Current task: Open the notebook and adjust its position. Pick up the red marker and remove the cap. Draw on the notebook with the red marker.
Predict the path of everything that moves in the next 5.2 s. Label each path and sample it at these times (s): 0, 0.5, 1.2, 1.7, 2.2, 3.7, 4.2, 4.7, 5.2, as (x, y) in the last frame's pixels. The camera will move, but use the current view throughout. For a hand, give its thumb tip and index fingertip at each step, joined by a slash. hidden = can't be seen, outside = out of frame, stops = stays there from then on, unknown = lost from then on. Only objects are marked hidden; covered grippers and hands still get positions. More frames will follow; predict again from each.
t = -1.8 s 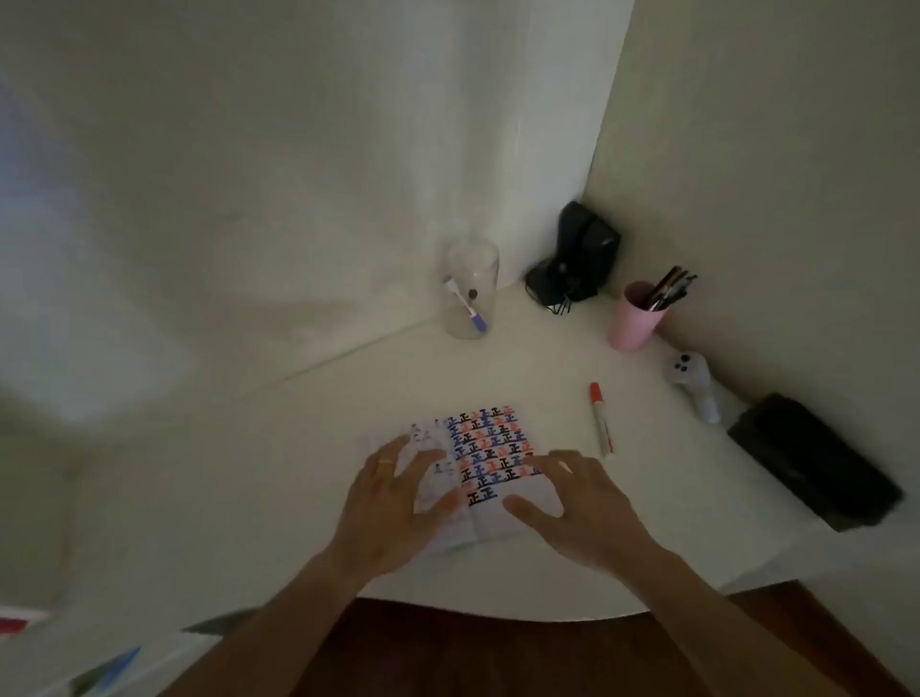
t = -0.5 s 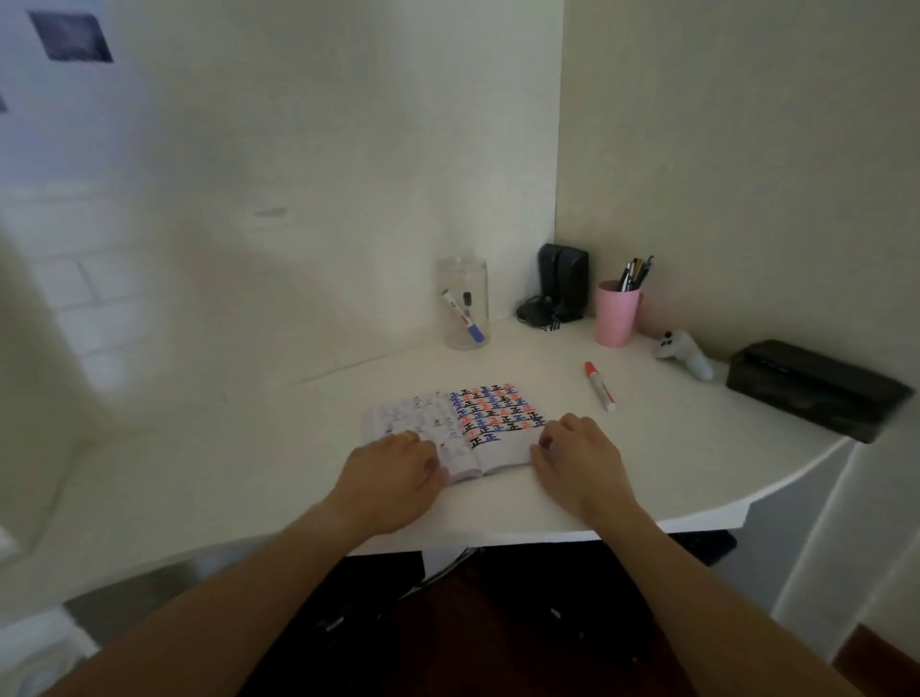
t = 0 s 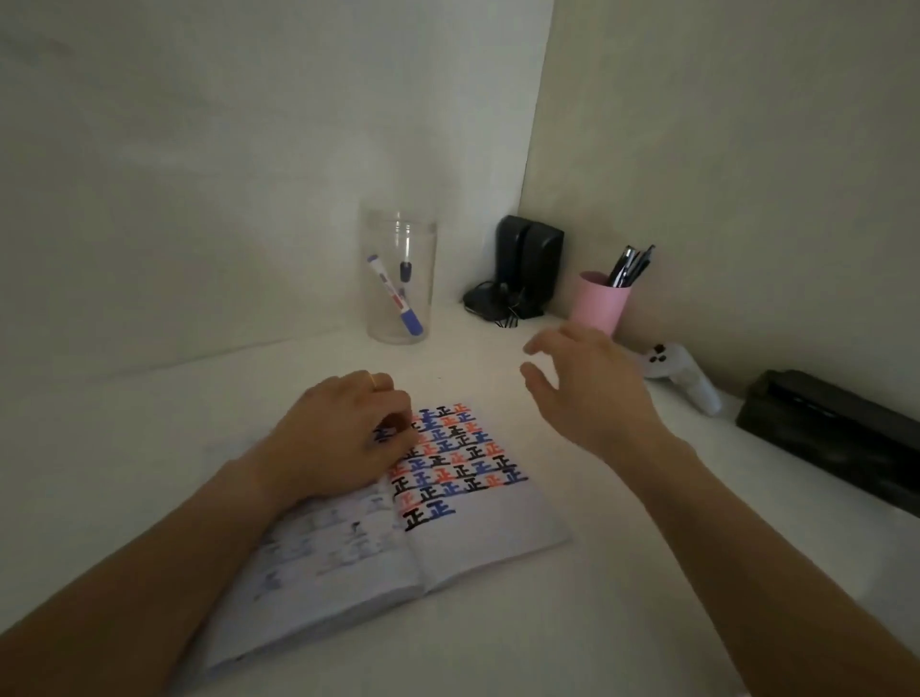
red whiteboard marker: (562, 409) (521, 400) (460, 365) (472, 348) (478, 349) (522, 447) (521, 447) (527, 447) (517, 451)
red marker cap: (549, 389) (515, 393) (456, 401) (425, 388) (434, 383) (407, 439) stops
left hand: (427, 434)/(410, 429) (424, 434)/(413, 428) (435, 422)/(426, 388) (440, 387)/(428, 403) (427, 375)/(406, 406) (436, 474)/(393, 459) stops
right hand: (528, 360)/(529, 343) (519, 398)/(501, 375) (456, 379)/(443, 374) (446, 357)/(436, 376) (450, 350)/(439, 374) (482, 469)/(477, 473) (480, 465)/(477, 470) (484, 469)/(482, 476) (476, 475)/(471, 481)

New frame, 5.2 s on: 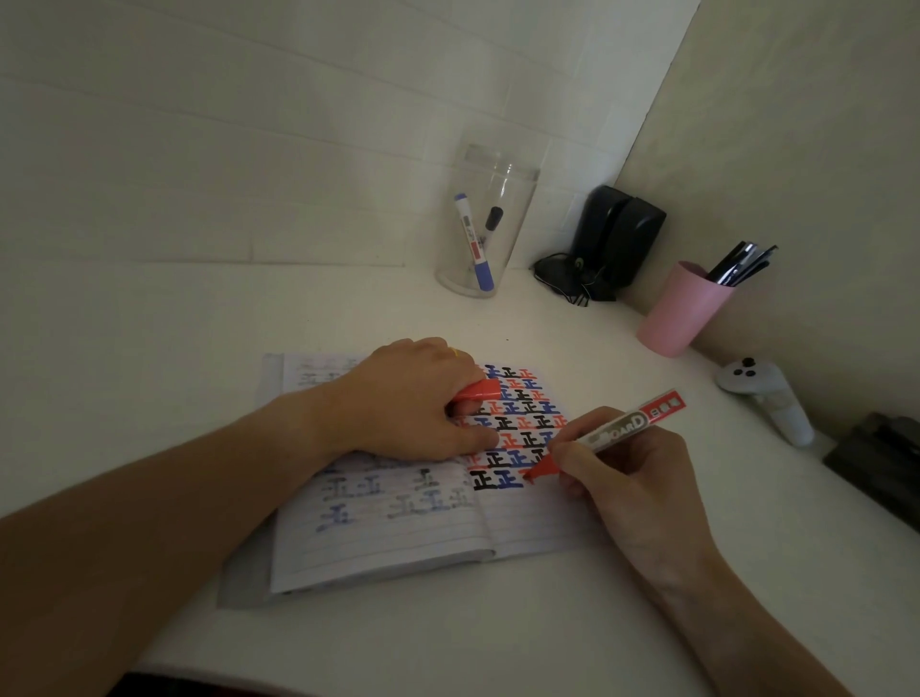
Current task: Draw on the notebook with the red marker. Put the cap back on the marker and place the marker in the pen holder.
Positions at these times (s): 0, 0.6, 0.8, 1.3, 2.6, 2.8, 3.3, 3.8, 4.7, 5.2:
red whiteboard marker: (608, 434) (618, 431) (617, 429) (634, 307) (559, 341) (562, 336) (580, 329) (537, 353) (496, 269) (477, 232)
red marker cap: (479, 391) (479, 391) (479, 390) (478, 388) (489, 348) (505, 346) (519, 350) (487, 367) (469, 283) (461, 245)
left hand: (510, 438)/(463, 412) (510, 438)/(464, 413) (509, 436)/(466, 411) (509, 434)/(458, 407) (504, 355)/(496, 357) (506, 335)/(488, 386) (517, 337)/(487, 398) (513, 363)/(465, 386) (443, 286)/(403, 310) (460, 300)/(429, 296)
right hand: (554, 449)/(551, 454) (558, 442)/(561, 454) (563, 443)/(566, 454) (581, 312)/(581, 305) (546, 342)/(527, 337) (551, 338)/(526, 333) (560, 340)/(531, 332) (557, 347)/(563, 323) (523, 168)/(510, 177) (512, 212)/(520, 193)

